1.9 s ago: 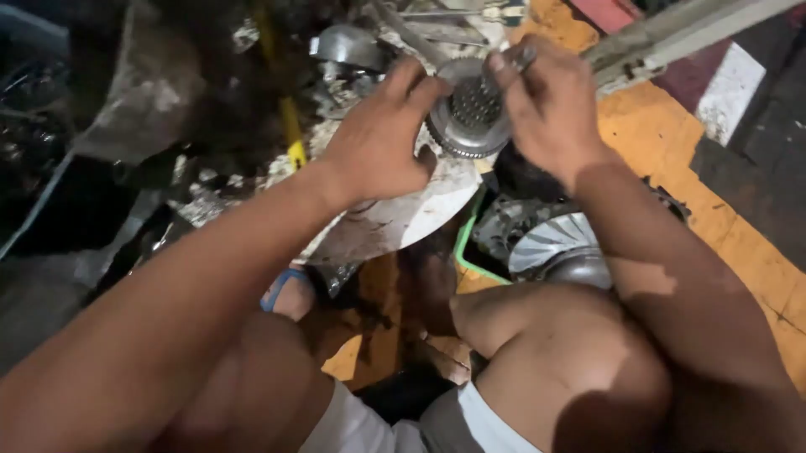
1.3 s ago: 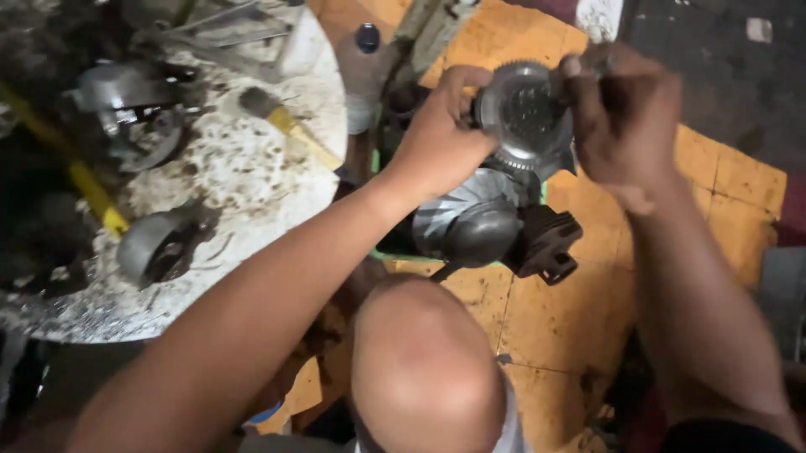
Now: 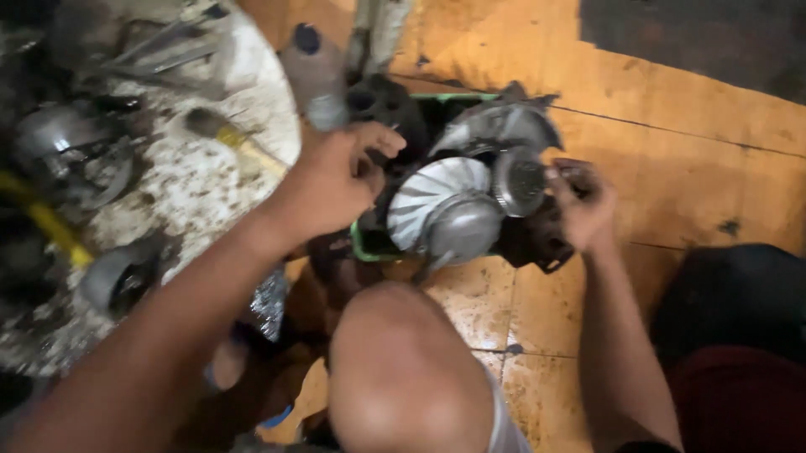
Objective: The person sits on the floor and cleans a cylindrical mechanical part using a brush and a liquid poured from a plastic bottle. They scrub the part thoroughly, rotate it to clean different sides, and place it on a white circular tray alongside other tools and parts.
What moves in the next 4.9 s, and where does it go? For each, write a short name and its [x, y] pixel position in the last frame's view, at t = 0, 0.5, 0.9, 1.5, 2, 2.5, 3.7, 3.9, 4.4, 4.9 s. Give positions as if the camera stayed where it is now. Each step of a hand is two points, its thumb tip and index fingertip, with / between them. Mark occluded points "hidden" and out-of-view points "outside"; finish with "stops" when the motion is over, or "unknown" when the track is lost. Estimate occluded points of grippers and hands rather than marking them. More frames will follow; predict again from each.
small gray curved metal housing: [120, 277] [139, 268] [125, 254] [471, 151] [490, 160] [478, 151] [481, 147] [485, 144] stops
large gray cast metal cover: [504, 127] [504, 127] [504, 127] [504, 127] [504, 127] [504, 127] [515, 138] [519, 132] stops
long dark shaft with stacked gears: hidden hidden hidden hidden [521, 91] [521, 91] [519, 111] [524, 111] [513, 108] [509, 96]
left hand: [379, 172]/[401, 148] [137, 283]/[136, 221] [137, 278]/[129, 254] [443, 168]/[476, 113] [473, 173]/[484, 133] [452, 167]/[461, 131] [489, 175]/[482, 107] [492, 173]/[483, 108] stops
right hand: [553, 172]/[560, 163] [362, 199]/[350, 187] [174, 258]/[130, 224] [479, 168]/[480, 129] [501, 174]/[510, 148] [505, 177]/[510, 149] [524, 114]/[540, 81] [528, 126]/[553, 77] [505, 125]/[502, 95] [509, 115]/[509, 90]

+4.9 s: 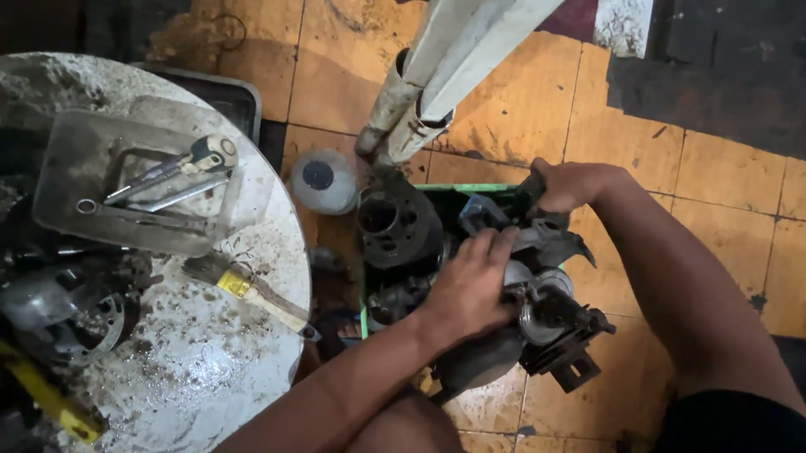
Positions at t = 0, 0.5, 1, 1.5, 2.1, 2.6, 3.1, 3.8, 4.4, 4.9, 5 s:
long dark shaft with stacked gears: [535, 191] [567, 173] [679, 206] [693, 301] [680, 338] [433, 341] [232, 351] [194, 384] [113, 394] [159, 399] outside
left hand: [517, 306]/[514, 230] [518, 305]/[516, 227] [523, 303]/[512, 226] [521, 304]/[510, 224] [554, 277]/[532, 211] [233, 298]/[283, 258] outside/[6, 374] outside outside outside outside
right hand: [536, 216]/[534, 179] [562, 198]/[574, 124] [664, 243]/[720, 183] [735, 339]/[708, 298] [679, 410]/[641, 334] [518, 390]/[451, 261] [194, 359]/[200, 288] [161, 367]/[221, 290] [200, 315]/[231, 280] [196, 350]/[218, 337] [201, 377]/[221, 354]

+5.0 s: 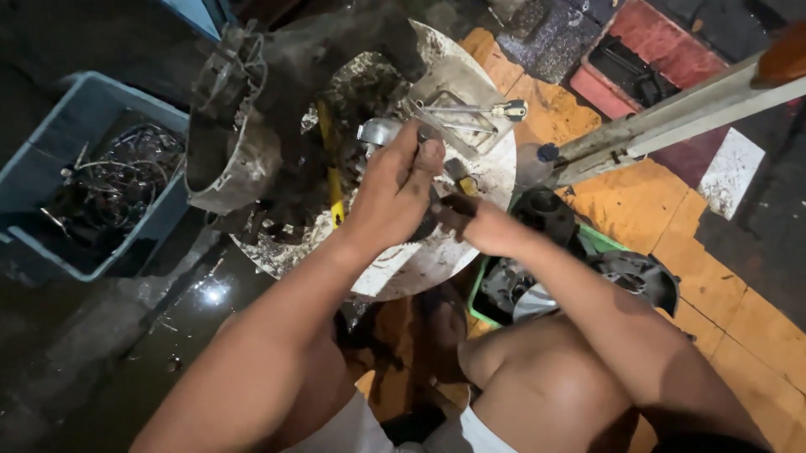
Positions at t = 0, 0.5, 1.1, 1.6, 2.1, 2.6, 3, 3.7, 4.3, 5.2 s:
long dark shaft with stacked gears: [428, 214] [435, 209] [445, 204] [425, 209] [417, 207] [413, 214] [411, 219] stops
clear plastic bottle with dark cap: [534, 165] [535, 162] [546, 158] [549, 163] [693, 103] [656, 153] [618, 187] [620, 189] [625, 206] [615, 209]
left hand: [425, 139]/[439, 153] [437, 133]/[455, 156] [454, 125]/[467, 156] [437, 105]/[454, 139] [422, 123]/[458, 111] [434, 114]/[447, 121] [424, 115]/[451, 116] [419, 120]/[445, 131] [419, 121]/[447, 125] [425, 122]/[451, 127]
right hand: [445, 216]/[442, 217] [539, 184]/[558, 137] [535, 170]/[581, 149] [513, 191]/[545, 134] [529, 154]/[488, 96] [493, 181]/[457, 158] [469, 188]/[472, 185] [468, 199]/[472, 197] [477, 219]/[465, 216] [471, 209]/[467, 212]

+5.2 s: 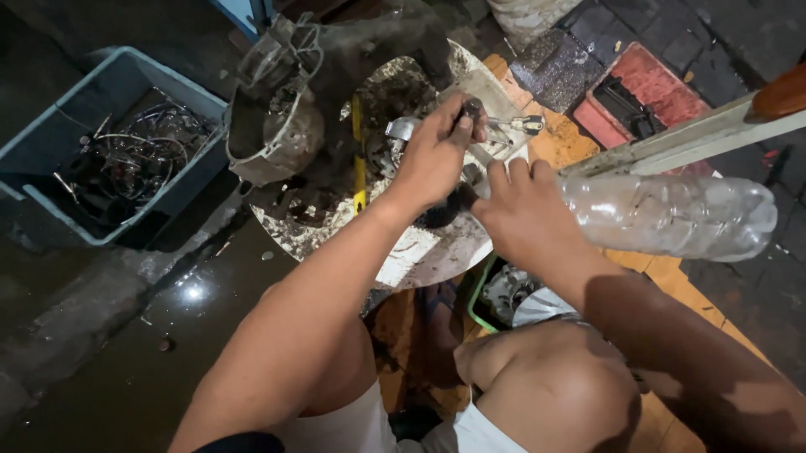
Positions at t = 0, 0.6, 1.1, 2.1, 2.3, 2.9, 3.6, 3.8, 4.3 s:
long dark shaft with stacked gears: [441, 209] [454, 208] [497, 188] [478, 184] [459, 188] [425, 210] [432, 213] stops
clear plastic bottle with dark cap: [630, 213] [555, 210] [624, 155] [542, 175] stops
paintbrush with yellow band and wooden handle: [488, 203] [488, 203] [488, 203] [493, 201] [510, 173] [488, 190] [488, 194] [487, 215] [483, 208]
left hand: [464, 119]/[488, 125] [485, 120]/[499, 121] [517, 137]/[523, 145] [498, 99]/[498, 139] [472, 104]/[484, 134] [461, 128]/[461, 141] [468, 143]/[474, 142] [462, 144]/[471, 138] [462, 146]/[469, 133]
right hand: [494, 206]/[490, 208] [545, 184]/[578, 128] [626, 141]/[695, 131] [497, 240]/[509, 214] [517, 202]/[516, 186] [502, 202]/[496, 189] [483, 203]/[479, 191] [483, 216]/[481, 208] [475, 223]/[475, 209]

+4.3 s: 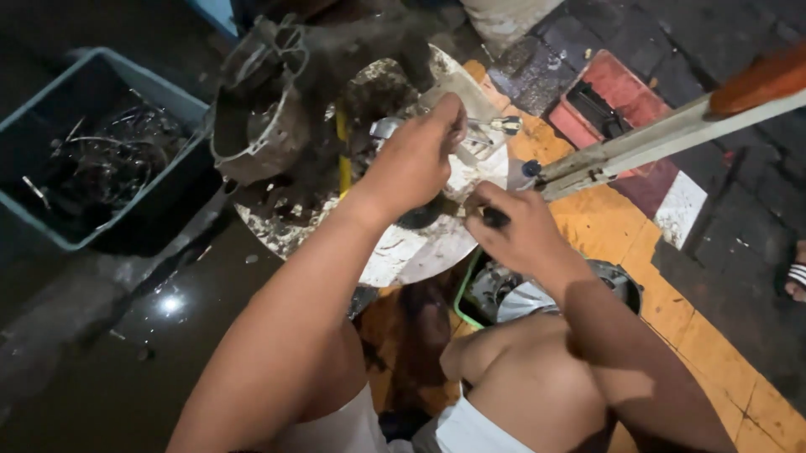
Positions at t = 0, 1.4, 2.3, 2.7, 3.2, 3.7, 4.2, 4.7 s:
paintbrush with yellow band and wooden handle: [470, 206] [464, 203] [440, 215] [434, 219] [460, 210] [484, 167] [485, 206] [471, 211]
left hand: [449, 147]/[455, 135] [444, 99]/[474, 105] [448, 111]/[465, 123] [465, 117]/[466, 138] [462, 125]/[467, 137] [470, 131]/[474, 145] [455, 132]/[464, 131] [472, 120]/[459, 117]
right hand: [462, 221]/[462, 208] [467, 223]/[457, 217] [433, 240]/[436, 238] [429, 232]/[440, 229] [471, 213]/[462, 212] [486, 167]/[481, 173] [489, 198]/[476, 201] [481, 210]/[468, 208]

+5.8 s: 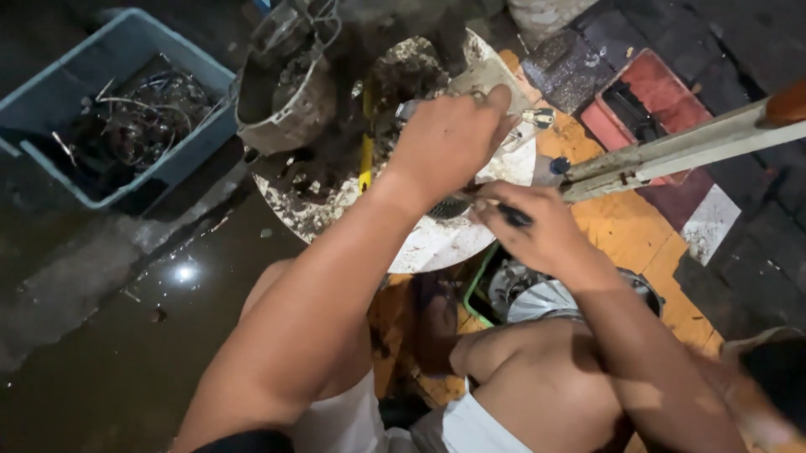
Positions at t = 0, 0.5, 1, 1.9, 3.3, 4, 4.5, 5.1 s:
long dark shaft with stacked gears: [451, 204] [446, 201] [450, 196] [448, 184] [460, 188] stops
paintbrush with yellow band and wooden handle: [485, 201] [483, 207] [489, 217] [490, 220] [534, 188] [538, 177] [546, 171] [514, 188]
left hand: [507, 126]/[489, 126] [484, 129]/[484, 120] [486, 114]/[478, 100] [465, 110]/[474, 90] [485, 116]/[486, 98] [490, 110]/[486, 74] [499, 111]/[495, 92] [513, 113]/[486, 111]
right hand: [480, 214]/[475, 206] [483, 221]/[480, 216] [496, 229]/[496, 229] [495, 232]/[492, 232] [548, 178]/[538, 183] [561, 170]/[547, 173] [562, 168]/[550, 164] [522, 187]/[510, 188]

